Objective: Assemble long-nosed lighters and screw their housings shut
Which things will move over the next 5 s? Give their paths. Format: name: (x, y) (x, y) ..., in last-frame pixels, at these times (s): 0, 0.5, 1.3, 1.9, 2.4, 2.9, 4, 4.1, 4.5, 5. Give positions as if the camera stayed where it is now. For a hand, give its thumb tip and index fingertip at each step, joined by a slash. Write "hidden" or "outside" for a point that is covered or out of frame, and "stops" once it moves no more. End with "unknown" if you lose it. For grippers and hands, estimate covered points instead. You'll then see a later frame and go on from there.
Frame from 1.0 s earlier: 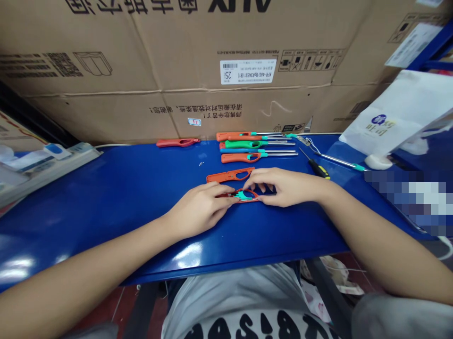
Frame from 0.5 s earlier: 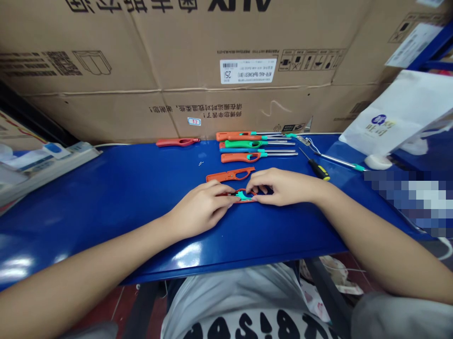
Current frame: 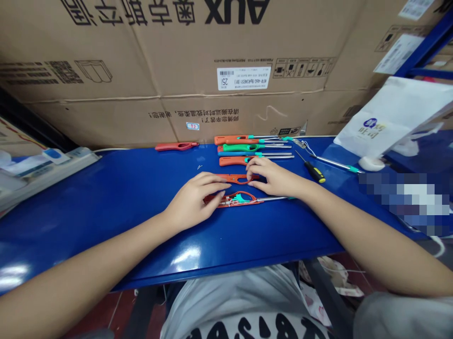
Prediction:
orange long-nosed lighter: (239, 200) (239, 200) (235, 201) (235, 201) (235, 202) (233, 197) (238, 183) (239, 188) (240, 196) (237, 191)
orange lighter housing half: (232, 179) (231, 184) (227, 199) (226, 200) (227, 200) (229, 197) hidden hidden hidden hidden
left hand: (224, 193)/(234, 188) (219, 192)/(228, 183) (219, 208)/(226, 199) (220, 208)/(226, 198) (220, 209)/(224, 200) (222, 202)/(221, 200) (215, 190)/(218, 186) (218, 194)/(221, 190) (227, 203)/(230, 197) (227, 199)/(228, 195)
right hand: (250, 183)/(248, 183) (245, 178)/(241, 173) (243, 207)/(235, 195) (244, 207)/(238, 196) (242, 209)/(238, 197) (243, 201)/(234, 196) (249, 187)/(256, 187) (247, 192)/(253, 191) (240, 206)/(249, 198) (243, 199)/(254, 197)

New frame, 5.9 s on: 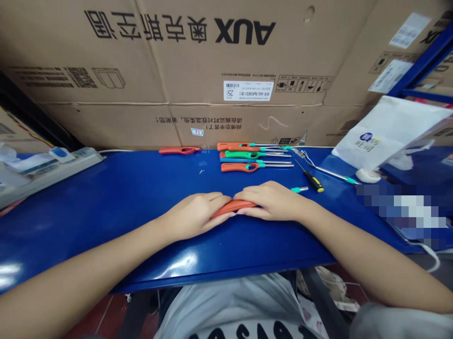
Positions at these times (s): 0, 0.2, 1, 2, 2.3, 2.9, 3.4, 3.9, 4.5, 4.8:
orange long-nosed lighter: (237, 205) (236, 208) (233, 197) (232, 209) (217, 194) (219, 196) (224, 206) (226, 192) (231, 198) (230, 194)
left hand: (232, 217)/(233, 208) (231, 217)/(231, 211) (223, 208)/(221, 203) (231, 214)/(219, 214) (219, 199)/(209, 199) (219, 201)/(210, 203) (224, 208)/(215, 209) (219, 201)/(210, 202) (225, 208)/(211, 215) (223, 202)/(213, 209)
right hand: (240, 213)/(235, 203) (239, 215)/(235, 208) (249, 202)/(260, 202) (238, 214)/(249, 210) (253, 194)/(248, 180) (254, 192)/(254, 193) (238, 205)/(237, 202) (247, 190)/(247, 189) stops

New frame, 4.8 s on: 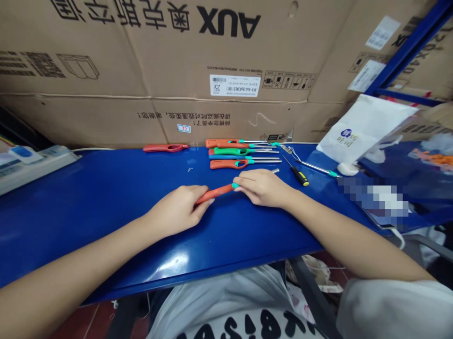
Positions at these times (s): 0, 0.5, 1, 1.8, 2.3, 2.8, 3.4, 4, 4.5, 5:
orange long-nosed lighter: (219, 191) (232, 192) (232, 194) (232, 200) (228, 200) (228, 202) (229, 201) (228, 201) (229, 201) (240, 204)
black and yellow screwdriver: (299, 174) (299, 174) (299, 174) (244, 131) (205, 154) (205, 154) (205, 155) (203, 154) (199, 152) (232, 155)
small silver screw: hidden hidden hidden hidden (184, 170) (184, 170) (184, 170) (184, 170) (185, 164) (215, 185)
left hand: (212, 200)/(202, 207) (211, 202)/(212, 190) (209, 201)/(210, 193) (210, 206)/(215, 201) (211, 209)/(217, 200) (211, 209)/(216, 201) (211, 210)/(216, 201) (211, 209)/(216, 201) (212, 209)/(217, 201) (227, 221)/(227, 205)
right hand: (236, 188)/(234, 188) (252, 192)/(257, 188) (278, 171)/(282, 170) (253, 135)/(249, 134) (217, 143)/(219, 152) (215, 147)/(218, 154) (216, 147)/(217, 152) (215, 146)/(216, 151) (218, 143)/(218, 150) (249, 134)/(250, 149)

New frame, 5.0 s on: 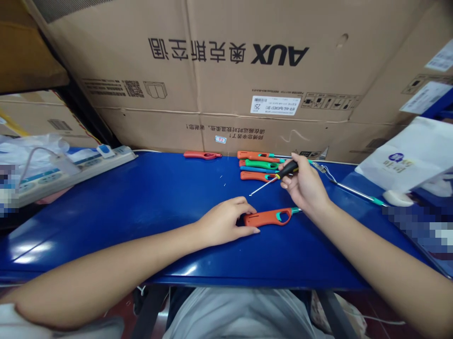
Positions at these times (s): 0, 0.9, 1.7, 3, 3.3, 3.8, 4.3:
black and yellow screwdriver: (285, 170) (288, 179) (289, 181) (316, 178) (302, 184) (288, 195) (280, 191)
small silver screw: (251, 195) (256, 208) (257, 208) (257, 208) (262, 214) hidden hidden
left hand: (258, 232)/(258, 216) (262, 215)/(260, 212) (260, 212)/(259, 215) (262, 223)/(261, 210) (254, 232)/(261, 210) stops
right hand: (290, 151)/(288, 164) (289, 160)/(287, 173) (290, 162)/(288, 174) (299, 182)/(307, 157) (287, 190)/(291, 161) (273, 206)/(278, 177) (267, 205)/(268, 171)

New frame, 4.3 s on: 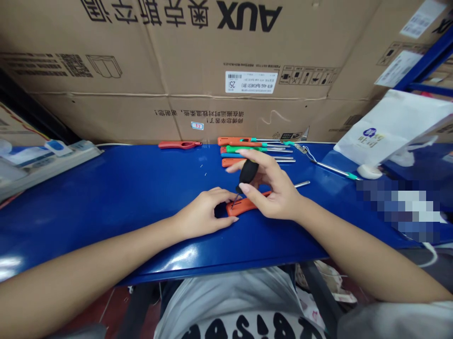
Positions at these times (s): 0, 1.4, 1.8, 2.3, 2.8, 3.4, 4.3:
black and yellow screwdriver: (247, 175) (253, 186) (251, 186) (249, 180) (255, 183) (244, 181) (253, 181)
right hand: (242, 191)/(239, 154) (250, 191)/(238, 171) (253, 191)/(237, 170) (250, 185)/(239, 160) (245, 189)/(242, 167) (250, 182)/(232, 162) (244, 184)/(237, 167)

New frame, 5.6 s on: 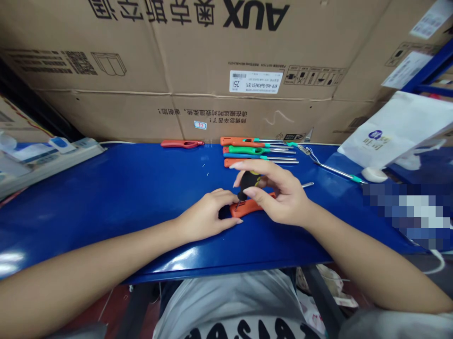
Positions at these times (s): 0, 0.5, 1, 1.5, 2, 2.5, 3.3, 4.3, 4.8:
orange long-nosed lighter: (251, 205) (251, 206) (249, 207) (251, 206) (251, 206) (251, 207) (247, 212) (250, 139) (247, 140)
black and yellow screwdriver: (248, 183) (255, 183) (245, 182) (245, 185) (251, 182) (256, 186) (252, 191) (328, 141) (294, 144)
left hand: (242, 221)/(243, 207) (242, 221)/(243, 208) (242, 220)/(243, 208) (242, 221)/(243, 209) (242, 222)/(245, 208) (245, 221)/(247, 208) (246, 221)/(246, 213) (233, 139)/(233, 139) (233, 136)/(233, 138)
right hand: (248, 189)/(234, 163) (245, 191)/(239, 173) (253, 184)/(231, 162) (246, 191)/(229, 172) (242, 188)/(237, 172) (246, 194)/(235, 171) (239, 201)/(235, 186) (324, 132)/(338, 134) (286, 148)/(296, 147)

